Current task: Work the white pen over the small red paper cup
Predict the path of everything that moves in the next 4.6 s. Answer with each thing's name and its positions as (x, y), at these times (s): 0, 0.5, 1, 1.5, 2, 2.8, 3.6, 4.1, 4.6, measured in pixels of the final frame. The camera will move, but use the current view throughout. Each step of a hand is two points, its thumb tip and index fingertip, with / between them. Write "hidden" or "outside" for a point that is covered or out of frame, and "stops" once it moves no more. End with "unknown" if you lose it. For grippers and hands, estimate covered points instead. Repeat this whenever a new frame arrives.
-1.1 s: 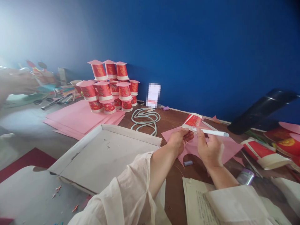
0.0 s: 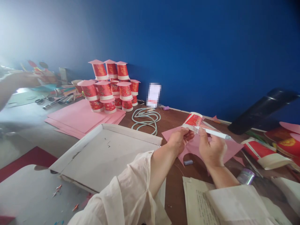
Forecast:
small red paper cup: (193, 121) (193, 121) (191, 120) (191, 119) (190, 116) (196, 120) (194, 119) (194, 120) (186, 120)
white pen: (213, 133) (211, 132) (217, 133) (213, 136) (205, 137) (217, 139) (212, 138) (212, 138) (204, 136)
left hand: (188, 129)/(189, 129) (188, 128)/(190, 129) (188, 128)/(189, 127) (188, 127)/(189, 127) (189, 125)/(190, 125) (187, 127)/(189, 128) (184, 124)/(186, 125) (185, 122)/(188, 124) (187, 122)/(186, 122)
right hand: (200, 129)/(200, 126) (198, 130)/(198, 129) (206, 129)/(204, 126) (206, 130)/(205, 124) (199, 132)/(199, 128) (204, 130)/(205, 129) (200, 130)/(202, 129) (200, 131)/(202, 130) (195, 129)/(195, 128)

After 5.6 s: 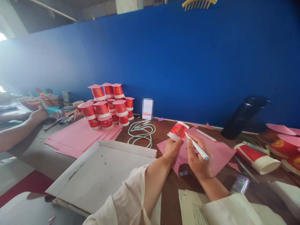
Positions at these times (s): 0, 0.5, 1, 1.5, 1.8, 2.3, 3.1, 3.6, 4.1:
small red paper cup: (178, 132) (177, 132) (178, 132) (181, 132) (182, 135) stops
white pen: (196, 146) (198, 145) (200, 144) stops
left hand: (185, 139)/(184, 136) (177, 135)/(176, 133) (177, 134)/(175, 134) (177, 134)/(175, 134) (175, 135)/(171, 134) (176, 135)/(171, 133) (175, 135)/(173, 134) stops

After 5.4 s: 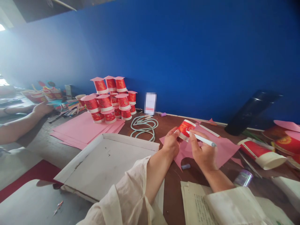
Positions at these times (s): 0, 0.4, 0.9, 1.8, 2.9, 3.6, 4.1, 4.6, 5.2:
white pen: (201, 138) (201, 139) (205, 138) (202, 138) (205, 138) (209, 137) stops
right hand: (191, 135)/(190, 130) (191, 135)/(190, 130) (195, 135)/(194, 130) (192, 135)/(192, 129) (196, 134)/(195, 128) (199, 133)/(199, 127) (198, 134)/(197, 128) (199, 133)/(198, 127) (200, 133)/(199, 127)

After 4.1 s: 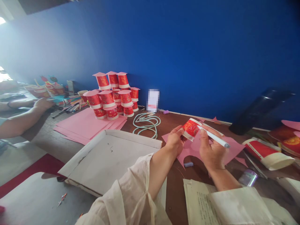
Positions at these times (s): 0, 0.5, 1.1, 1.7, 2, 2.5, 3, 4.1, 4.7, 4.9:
small red paper cup: (191, 129) (192, 129) (192, 129) (191, 129) (191, 128) (192, 128) (192, 128) (201, 134) (191, 130) (190, 129)
white pen: (213, 136) (214, 136) (215, 136) (213, 137) (215, 136) (215, 136) (216, 136) (222, 138) (214, 138) (212, 139)
left hand: (184, 128)/(182, 124) (184, 128)/(183, 125) (184, 128)/(183, 125) (184, 128)/(183, 124) (184, 128)/(183, 125) (183, 128)/(183, 125) (184, 128)/(183, 125) (187, 126)/(189, 132) (195, 132)/(190, 133) (195, 132)/(190, 134)
right hand: (203, 132)/(202, 126) (204, 131)/(203, 125) (205, 131)/(204, 125) (203, 132)/(202, 126) (205, 131)/(204, 126) (205, 131)/(204, 125) (205, 131)/(205, 125) (214, 128)/(211, 126) (208, 131)/(206, 125) (204, 133)/(201, 127)

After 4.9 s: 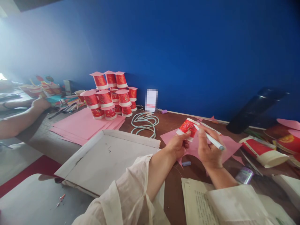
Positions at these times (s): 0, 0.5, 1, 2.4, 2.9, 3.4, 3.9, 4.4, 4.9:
left hand: (193, 131)/(187, 133) (193, 131)/(188, 132) (191, 131)/(187, 132) (189, 130)/(185, 131) (189, 129)/(185, 131) (188, 130)/(185, 131) (187, 129)/(184, 131) stops

